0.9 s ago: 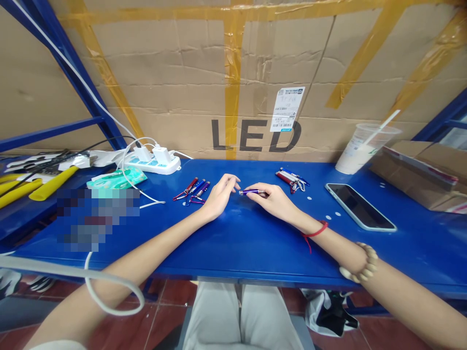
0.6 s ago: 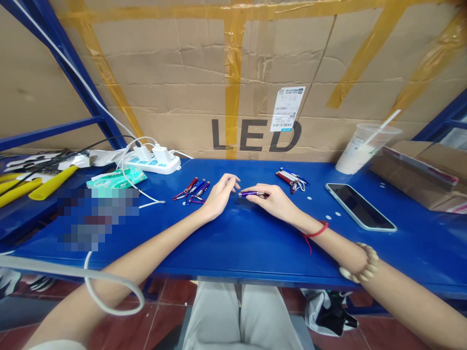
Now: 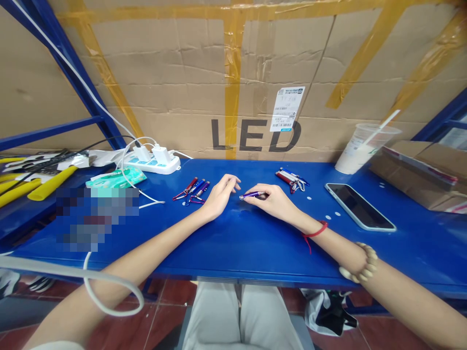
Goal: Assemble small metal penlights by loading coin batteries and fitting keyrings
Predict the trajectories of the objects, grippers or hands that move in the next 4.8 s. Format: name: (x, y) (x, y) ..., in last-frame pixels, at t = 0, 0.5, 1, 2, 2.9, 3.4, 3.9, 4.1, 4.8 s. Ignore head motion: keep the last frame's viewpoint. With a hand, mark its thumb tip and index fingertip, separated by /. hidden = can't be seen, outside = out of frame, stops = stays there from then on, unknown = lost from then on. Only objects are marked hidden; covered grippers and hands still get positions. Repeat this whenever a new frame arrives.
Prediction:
blue-purple metal penlight: (252, 195) (250, 194) (259, 183) hidden hidden hidden hidden hidden hidden
blue-purple metal penlight: (203, 190) (203, 190) (215, 191) (238, 193) (247, 191) (246, 194) (248, 196) stops
left hand: (235, 177)/(240, 184) (235, 177)/(240, 184) (217, 182)/(219, 178) (245, 192)/(234, 184) (247, 191)/(244, 182) (236, 175)/(249, 186) stops
right hand: (244, 199)/(242, 198) (248, 192)/(241, 195) (260, 187)/(255, 181) (242, 198)/(236, 189) (248, 192)/(240, 191) (246, 193)/(242, 198) (244, 198)/(240, 196) (245, 198)/(239, 197) (244, 198)/(242, 199)

